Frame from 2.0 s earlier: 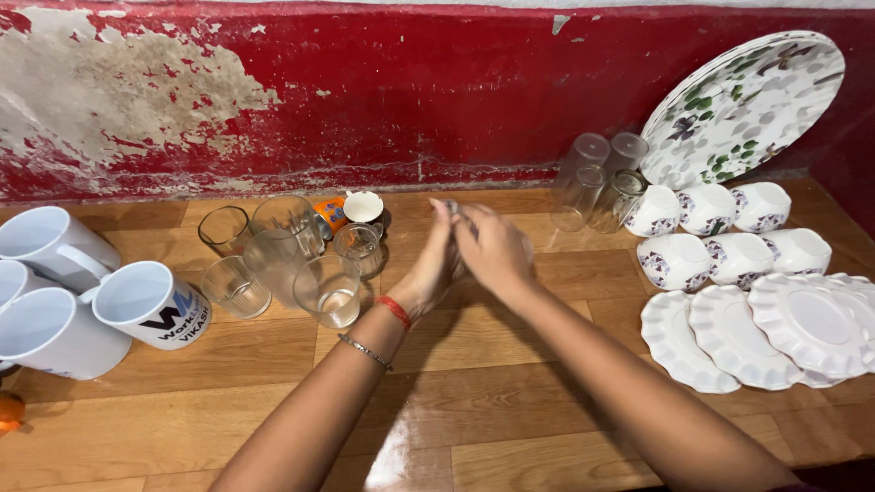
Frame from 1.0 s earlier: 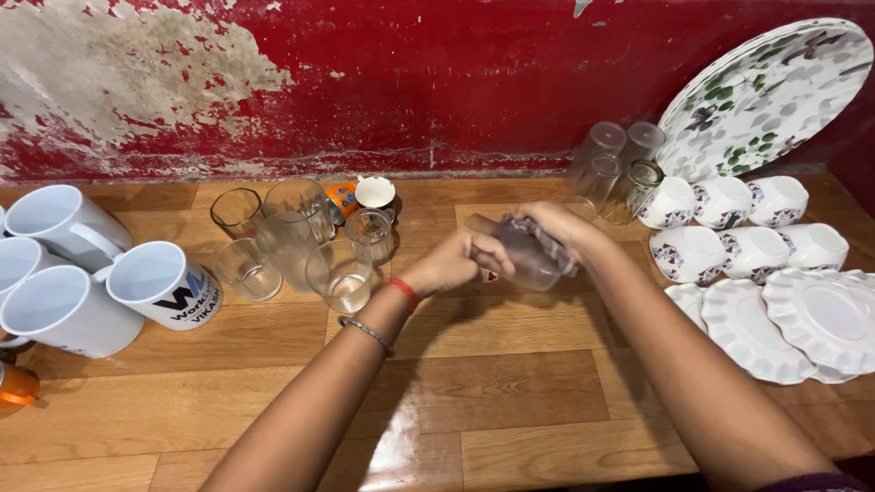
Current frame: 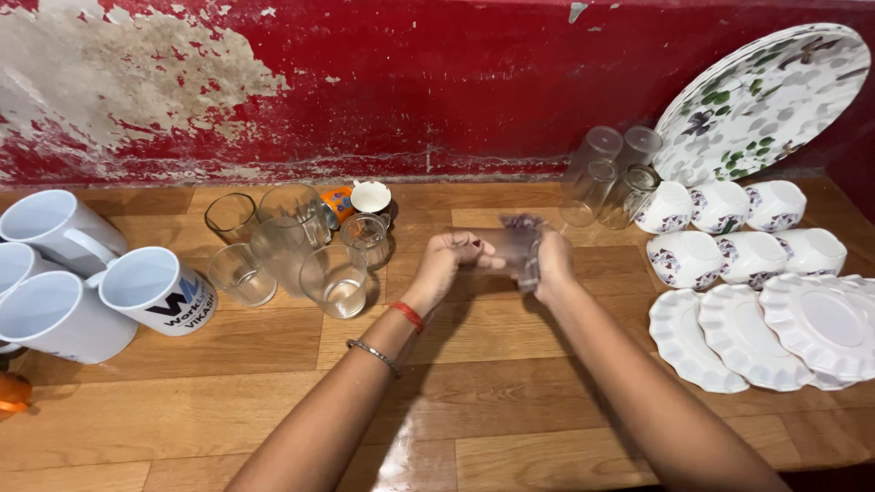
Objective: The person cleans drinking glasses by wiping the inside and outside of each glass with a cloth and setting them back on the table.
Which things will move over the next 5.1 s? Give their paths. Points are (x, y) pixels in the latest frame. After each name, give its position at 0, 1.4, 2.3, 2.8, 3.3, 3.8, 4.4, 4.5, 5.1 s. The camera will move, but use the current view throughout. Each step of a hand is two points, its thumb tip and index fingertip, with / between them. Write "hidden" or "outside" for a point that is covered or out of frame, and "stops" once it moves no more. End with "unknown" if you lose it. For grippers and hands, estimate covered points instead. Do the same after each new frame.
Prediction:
tall frosted glass: (495, 250) (480, 251) (476, 262) (477, 271) (482, 254) (485, 244) (497, 256) (494, 250) (484, 257)
purple checked cloth: (524, 249) (525, 288) (507, 262) (489, 275) (489, 262) (501, 250) (507, 263) (508, 258) (495, 263)
left hand: (476, 244)/(488, 250) (437, 231)/(445, 241) (430, 237)/(439, 254) (464, 233)/(463, 261) (458, 217)/(458, 223) (469, 224)/(461, 207) (475, 226)/(474, 210) (475, 226)/(466, 205) (464, 222)/(465, 211)
right hand: (550, 221)/(533, 226) (527, 248)/(520, 249) (493, 261)/(496, 249) (493, 303)/(502, 300) (483, 287)/(483, 265) (511, 231)/(490, 238) (500, 264)/(492, 257) (510, 250)/(494, 251) (490, 254)/(481, 249)

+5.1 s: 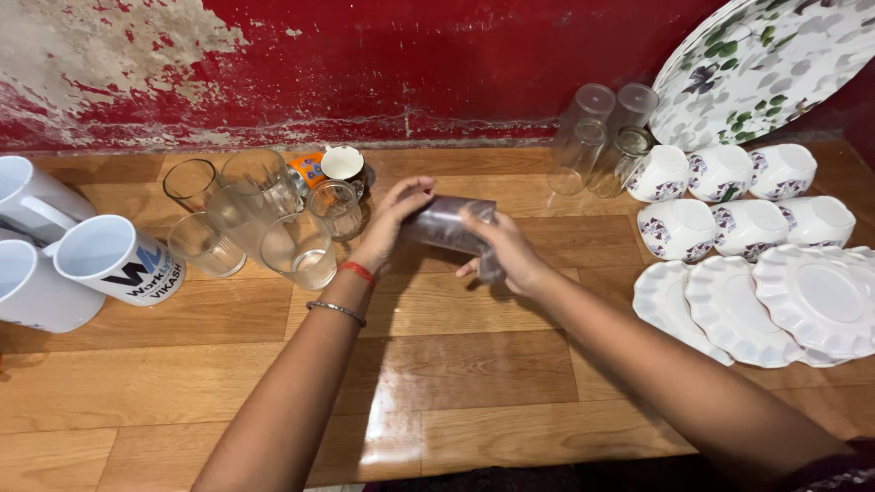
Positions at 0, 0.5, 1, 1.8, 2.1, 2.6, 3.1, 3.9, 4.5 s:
tall frosted glass: (451, 225) (437, 241) (443, 221) (435, 223) (434, 205) (422, 226) (417, 197) (420, 208) (438, 201)
purple checked cloth: (462, 232) (434, 240) (443, 224) (428, 223) (436, 207) (411, 224) (424, 207) (465, 167) (467, 194)
left hand: (427, 188)/(433, 177) (424, 200)/(425, 234) (416, 181)/(425, 203) (419, 182)/(427, 203) (410, 178)/(415, 175) (413, 183)/(412, 207) (387, 164)/(393, 183) (426, 248)/(410, 195) (435, 206)/(418, 161)
right hand: (455, 222)/(450, 218) (442, 265)/(424, 224) (440, 252)/(439, 222) (448, 257)/(413, 202) (434, 229)/(434, 205) (437, 261)/(395, 204) (421, 223)/(410, 182) (457, 175)/(453, 156) (440, 184)/(449, 164)

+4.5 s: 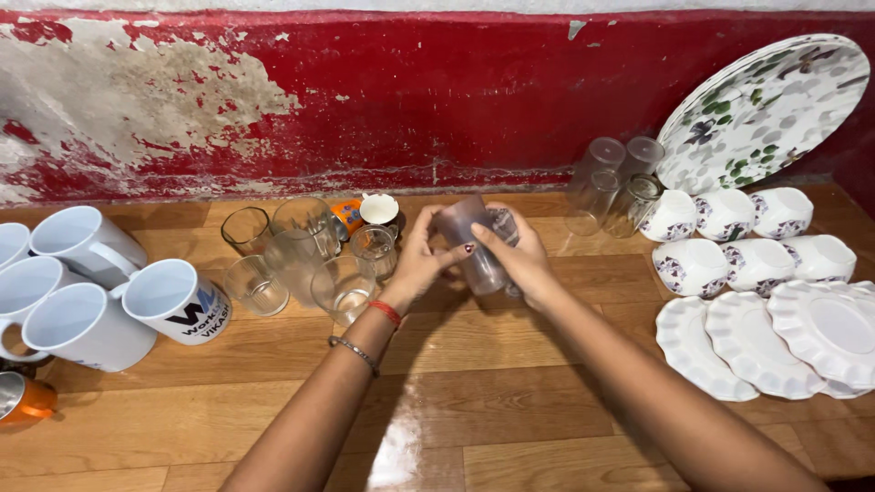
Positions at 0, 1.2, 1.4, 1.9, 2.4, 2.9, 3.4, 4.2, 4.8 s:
tall frosted glass: (473, 246) (475, 265) (505, 272) (491, 241) (478, 252) (500, 283) (477, 253) (537, 208) (678, 202)
purple checked cloth: (500, 239) (477, 241) (489, 276) (444, 232) (498, 227) (518, 266) (442, 239) (461, 316) (461, 316)
left hand: (471, 251)/(451, 209) (459, 242)/(476, 240) (470, 286)/(499, 271) (391, 208)/(455, 209) (449, 236)/(467, 236) (490, 292)/(506, 283) (386, 204)/(447, 212) (512, 186)/(521, 203) (579, 195)/(589, 201)
right hand: (478, 231)/(482, 213) (489, 229)/(486, 231) (485, 227)/(480, 261) (446, 248)/(451, 224) (520, 214)/(503, 215) (491, 246)/(491, 266) (444, 262)/(450, 233) (560, 196)/(542, 192) (688, 199)/(700, 158)

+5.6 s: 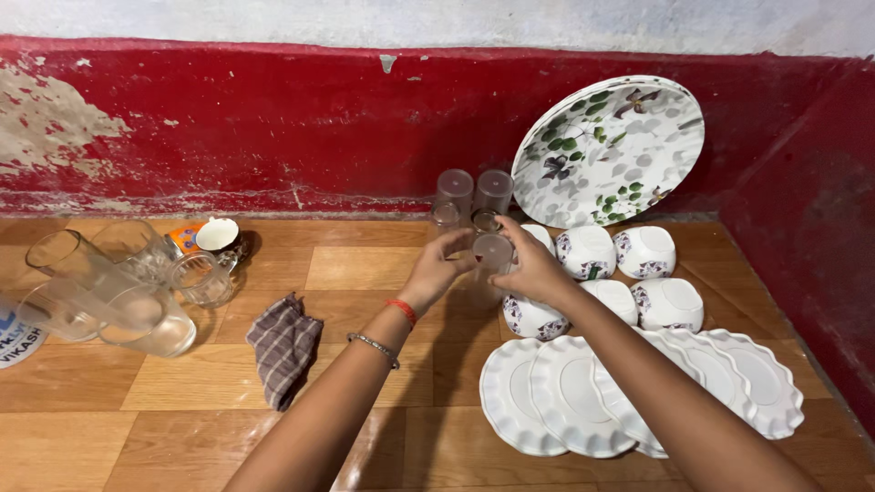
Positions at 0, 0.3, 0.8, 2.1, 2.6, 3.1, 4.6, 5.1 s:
tall frosted glass: (107, 303) (107, 303) (107, 303) (107, 303) (89, 304) (42, 251) (289, 261) (289, 261)
left hand: (476, 257)/(473, 227) (487, 267)/(482, 231) (490, 267)/(483, 240) (70, 243)/(76, 239) (68, 311)/(83, 278) (10, 264)/outside (261, 314)/(265, 311) (263, 323)/(265, 312)
right hand: (492, 282)/(500, 218) (496, 290)/(497, 227) (495, 286)/(504, 231) (110, 294)/(127, 236) (59, 325)/(87, 266) (26, 265)/(49, 194) (254, 346)/(274, 314) (266, 373)/(271, 324)

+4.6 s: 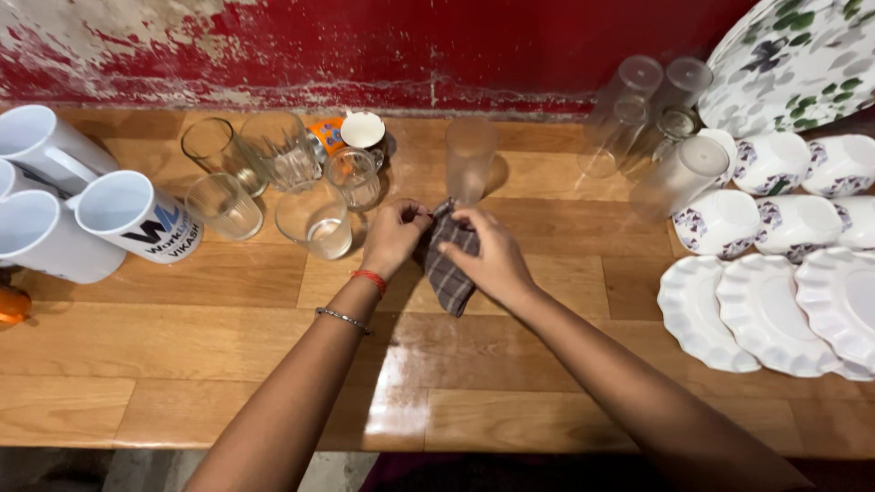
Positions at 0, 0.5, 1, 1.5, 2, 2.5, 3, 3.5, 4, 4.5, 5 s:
tall frosted glass: (469, 160) (469, 160) (471, 157) (473, 146) (441, 153) (481, 200) (449, 187) (464, 198) (449, 205) (473, 215) (483, 211)
purple checked cloth: (450, 260) (448, 241) (534, 212) (552, 177) (512, 149) (490, 182) (425, 166) (436, 168) (487, 199) (462, 189) (504, 190)
left hand: (428, 216)/(427, 214) (433, 226)/(429, 215) (469, 176)/(463, 117) (477, 166)/(474, 160) (477, 134)/(478, 146) (455, 145)/(468, 183) (376, 117)/(436, 170) (408, 109)/(436, 126) (416, 186)/(436, 187) (419, 121)/(474, 184) (467, 194)/(485, 198)
right hand: (441, 247)/(456, 215) (447, 275)/(453, 226) (538, 205)/(543, 196) (566, 165)/(561, 155) (519, 156)/(520, 130) (479, 148)/(465, 175) (434, 192)/(437, 160) (431, 149)/(427, 135) (488, 173)/(480, 188) (453, 155)/(450, 180) (506, 171)/(502, 184)

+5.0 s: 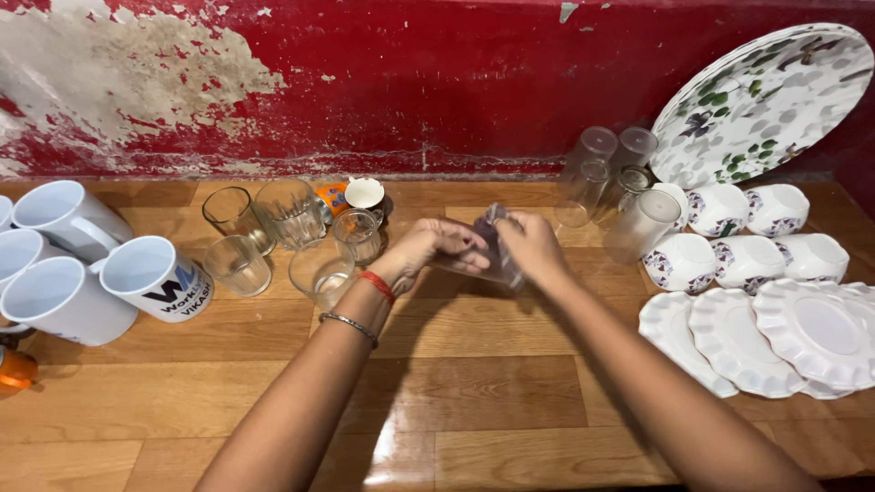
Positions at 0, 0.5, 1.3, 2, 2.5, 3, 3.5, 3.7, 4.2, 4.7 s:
tall frosted glass: (479, 257) (504, 240) (488, 258) (461, 243) (441, 253) (463, 224) (476, 254) (470, 257) (452, 234) (461, 229)
purple checked cloth: (496, 238) (458, 209) (477, 233) (485, 238) (435, 232) (496, 203) (503, 243) (467, 230) (417, 231) (495, 217)
left hand: (465, 242)/(481, 244) (421, 170)/(482, 207) (478, 235)/(486, 234) (443, 246)/(458, 243) (408, 174)/(441, 227) (429, 214)/(449, 212) (436, 270)/(459, 272) (465, 281)/(469, 261) (363, 184)/(407, 200) (432, 219)/(447, 220)
right hand: (497, 220)/(494, 232) (465, 222)/(459, 205) (452, 202)/(455, 223) (480, 207)/(473, 224) (436, 210)/(437, 230) (501, 218)/(503, 204) (479, 228)/(475, 239) (450, 206)/(448, 224) (449, 257)/(424, 223) (519, 201)/(503, 208)

